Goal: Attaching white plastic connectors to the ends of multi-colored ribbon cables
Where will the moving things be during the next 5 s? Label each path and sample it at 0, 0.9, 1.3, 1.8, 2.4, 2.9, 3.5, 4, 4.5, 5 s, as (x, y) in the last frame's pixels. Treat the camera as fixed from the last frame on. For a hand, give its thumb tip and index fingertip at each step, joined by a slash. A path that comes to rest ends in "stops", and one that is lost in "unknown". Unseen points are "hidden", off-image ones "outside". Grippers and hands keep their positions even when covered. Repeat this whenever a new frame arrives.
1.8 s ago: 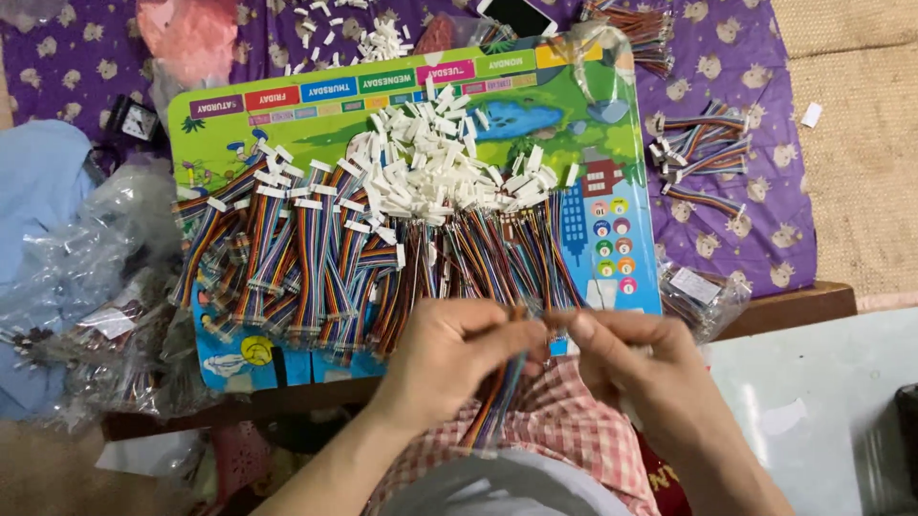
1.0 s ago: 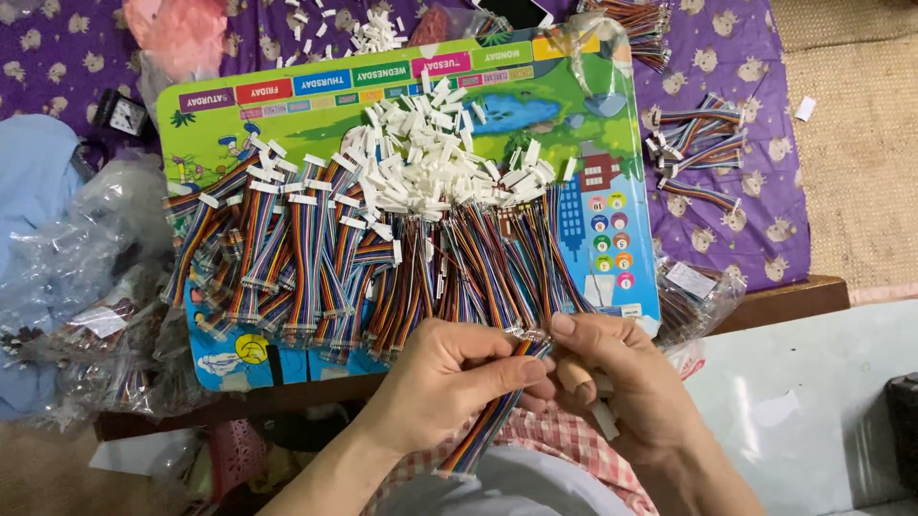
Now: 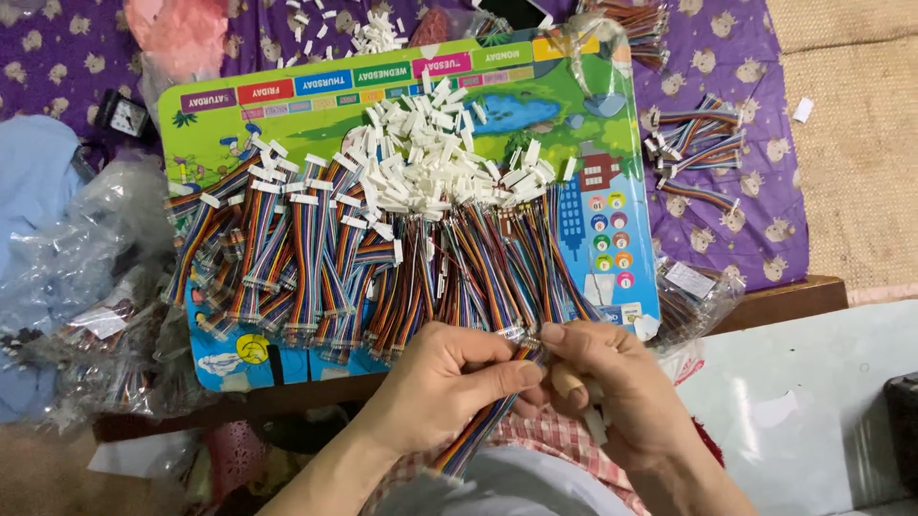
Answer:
multi-colored ribbon cable: (492, 410) (485, 406) (482, 411) (462, 361) (446, 381) (440, 391) (449, 384) stops
handful of white plastic connectors: (592, 413) (587, 394) (578, 378) (569, 361) (568, 362) (579, 358) (587, 358) (587, 361) (576, 371) (574, 380)
white plastic connector: hidden hidden hidden (528, 333) (509, 350) (533, 364) (533, 362) (532, 363) (525, 361) (524, 373)
left hand: (541, 371)/(539, 395) (533, 362)/(463, 388) (534, 368)/(537, 387) (498, 332)/(515, 339) (511, 380)/(515, 395) (506, 382)/(505, 398) (513, 385)/(502, 399) (512, 374)/(499, 388) (519, 381)/(506, 400) (505, 385)/(485, 415)
right hand: (548, 329)/(578, 377) (547, 332)/(567, 398) (530, 327)/(584, 388) (568, 327)/(525, 309) (524, 363)/(505, 357) (542, 374)/(529, 359) (540, 371)/(531, 364) (538, 371)/(534, 369) (525, 370)/(524, 374) (517, 377)/(516, 381)

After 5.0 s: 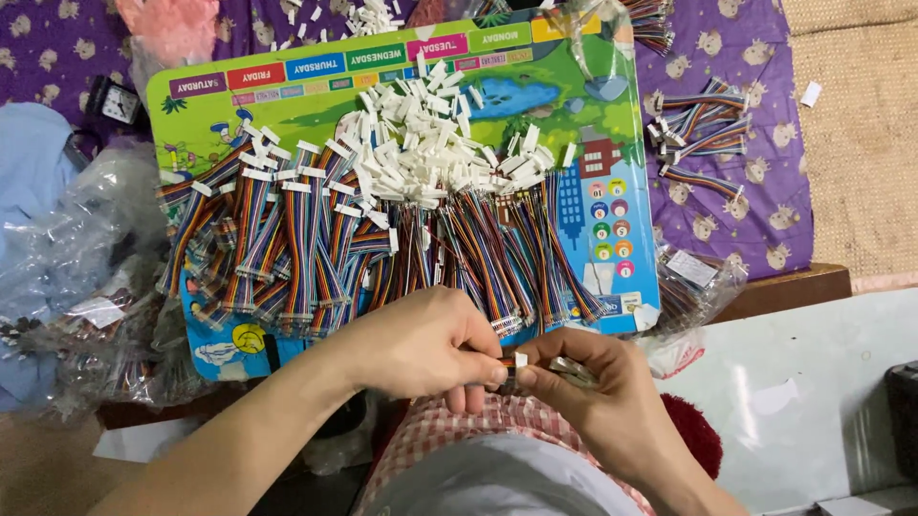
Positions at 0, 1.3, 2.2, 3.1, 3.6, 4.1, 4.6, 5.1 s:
multi-colored ribbon cable: hidden hidden (563, 258) (534, 283) (495, 309) (519, 387) (504, 392) (490, 397)
handful of white plastic connectors: (572, 371) (561, 356) hidden (585, 359) (582, 395) hidden hidden hidden
white plastic connector: (521, 364) (514, 345) hidden hidden hidden hidden hidden hidden
left hand: (502, 376)/(481, 407) (501, 364)/(484, 381) (511, 313)/(517, 304) (551, 310)/(486, 352) (474, 231)/(496, 230) (561, 346)/(505, 378) (560, 348)/(563, 366) (556, 356)/(552, 375)
right hand: (514, 369)/(513, 373) (514, 356)/(521, 355) (594, 317)/(616, 324) (533, 351)/(540, 379) (529, 390)/(541, 415) (570, 292)/(623, 364) (558, 297)/(531, 333) (533, 307)/(585, 369)

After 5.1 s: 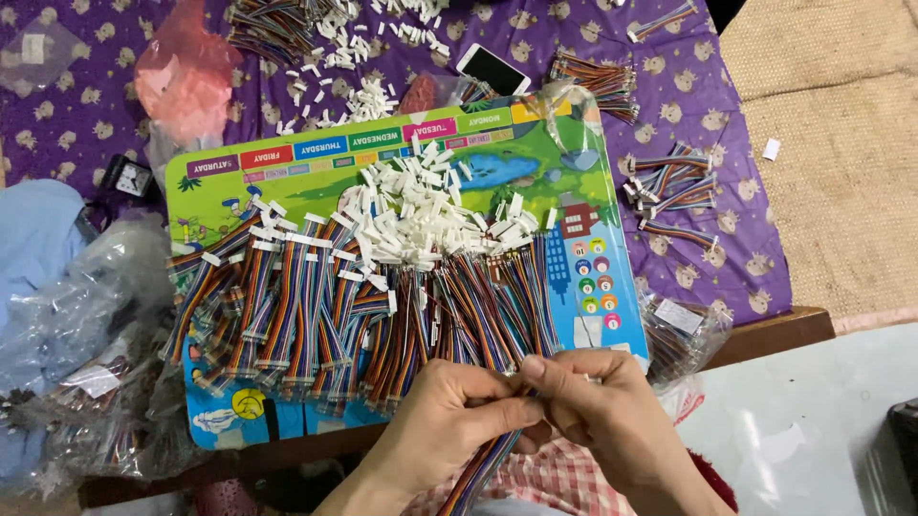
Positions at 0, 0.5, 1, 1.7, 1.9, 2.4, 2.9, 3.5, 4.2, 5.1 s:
multi-colored ribbon cable: (488, 453) (483, 450) (465, 421) (483, 429) (488, 423) (480, 436) (454, 442) (446, 442) (445, 446) (461, 446)
white plastic connector: hidden hidden hidden (504, 380) (511, 390) (526, 413) (546, 407) (540, 411) (522, 413) (531, 409)
left hand: (547, 410)/(545, 429) (530, 398)/(531, 415) (503, 375)/(516, 389) (528, 422)/(532, 437) (525, 417)/(534, 426) (531, 447)/(533, 456) (530, 432)/(531, 448) (524, 435)/(515, 452) (518, 436)/(502, 452) (519, 416)/(507, 444)
right hand: (524, 364)/(574, 422) (528, 362)/(548, 411) (554, 364)/(536, 353) (531, 405)/(518, 393) (525, 399)/(510, 393) (534, 427)/(518, 418) (558, 421)/(545, 408) (547, 423)/(533, 410) (521, 424)/(518, 421) (526, 418)/(522, 419)

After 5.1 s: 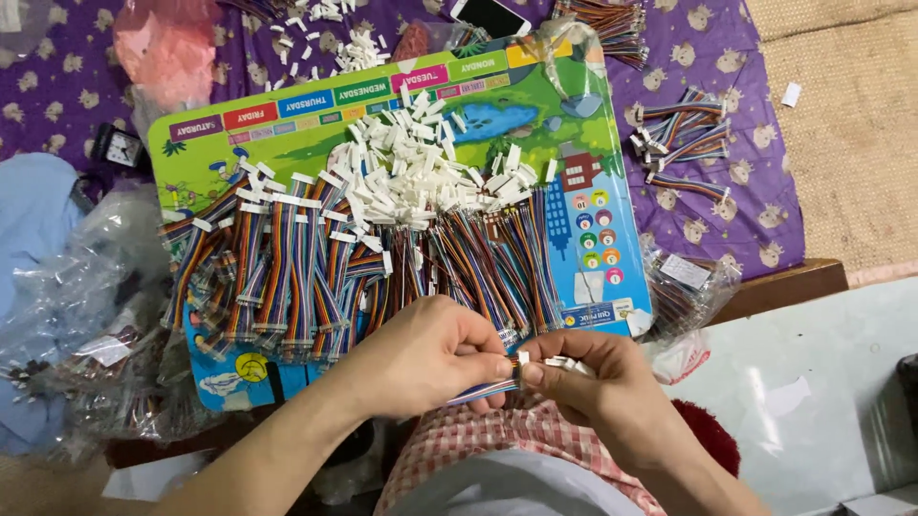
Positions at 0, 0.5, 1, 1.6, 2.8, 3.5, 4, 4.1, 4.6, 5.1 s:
multi-colored ribbon cable: (452, 397) (444, 372) (448, 363) (238, 267) hidden hidden hidden hidden hidden hidden
white plastic connector: (524, 360) (515, 352) (509, 341) (224, 194) hidden hidden hidden hidden hidden hidden
pile of ribbon cables without connectors: (465, 269) (465, 269) (465, 269) (465, 269) (456, 282) (459, 279) (463, 286) (473, 284) stops
left hand: (510, 367)/(498, 394) (502, 357)/(492, 390) (491, 356)/(461, 379) (226, 211)/(230, 213) (442, 286)/(396, 265) (457, 301)/(419, 262) (416, 307)/(389, 301) (432, 299)/(418, 297) (421, 275)/(412, 275) (405, 320)/(399, 296)
right hand: (520, 370)/(517, 370) (511, 365)/(515, 365) (511, 353)/(512, 349) (588, 325)/(566, 328) (487, 299)/(506, 286) (507, 292)/(510, 273) (520, 285)/(520, 282) (524, 297)/(521, 278) (538, 280)/(532, 280) (564, 258)/(547, 271)

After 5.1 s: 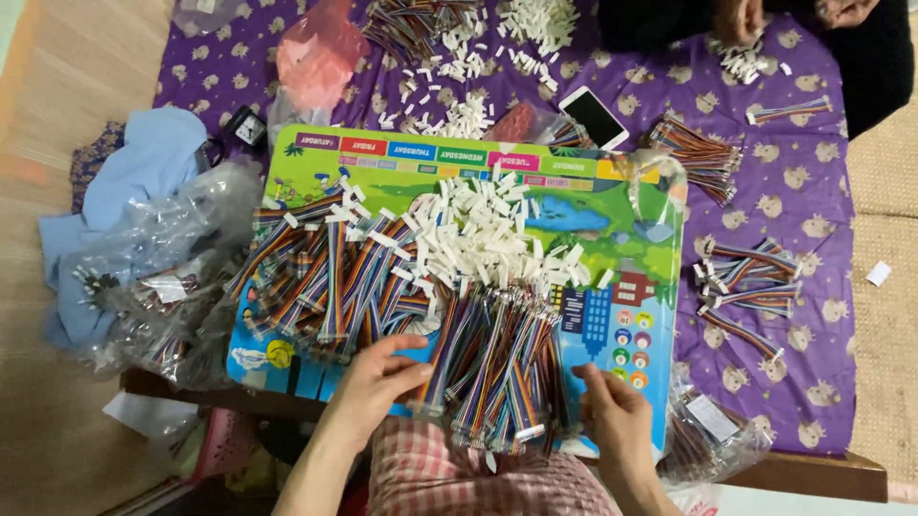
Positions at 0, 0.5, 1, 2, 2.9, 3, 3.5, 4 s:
multi-colored ribbon cable: (443, 351) (464, 361) (482, 417) (506, 408) (510, 475) (511, 474) (504, 485) (499, 498)
left hand: (429, 371)/(431, 346) (502, 433)/(515, 425) (477, 380)/(496, 388) (508, 371)/(533, 392) (551, 447)/(479, 460) (549, 450)/(487, 464) (550, 453)/(486, 470) (548, 463)/(551, 481)
right hand: (591, 367)/(571, 372) (501, 442)/(509, 471) (512, 478)/(544, 512) (538, 496)/outside (566, 414)/(565, 436) (569, 409)/(605, 460) (551, 412)/(588, 476) (555, 414)/(581, 466)

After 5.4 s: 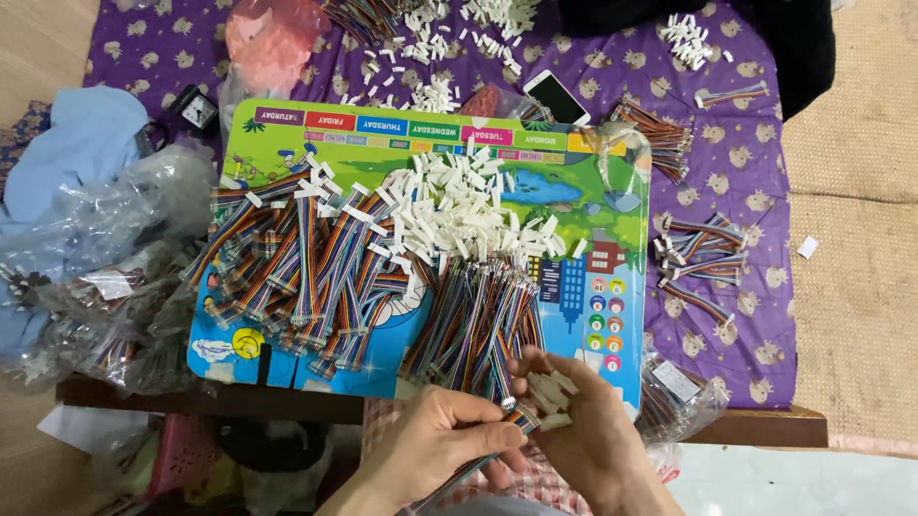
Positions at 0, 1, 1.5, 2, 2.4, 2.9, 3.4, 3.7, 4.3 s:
multi-colored ribbon cable: (473, 462) (461, 460) (463, 459) (445, 461) (444, 460) (439, 452) (449, 450) (448, 431) (447, 429)
handful of white plastic connectors: (551, 397) (543, 413) (561, 424) (579, 436) (582, 436) (585, 423) (574, 433) (575, 424) (554, 429)
white plastic connector: hidden (519, 393) (514, 420) (537, 424) (533, 420) (528, 416) (516, 424) (522, 409) (503, 417)
left hand: (527, 430)/(524, 460) (518, 433)/(515, 459) (533, 461)/(531, 476) (523, 449)/(516, 466) (521, 446)/(514, 464) (516, 439)/(502, 452) (500, 435)/(479, 471) (518, 424)/(484, 453) (488, 432)/(474, 456)
right hand: (546, 357)/(528, 355) (523, 405)/(511, 375) (528, 444)/(513, 425) (547, 437)/(534, 425) (541, 429)/(531, 418) (526, 427)/(525, 424) (509, 434)/(511, 432) (519, 420)/(521, 419) (500, 433)/(501, 433)

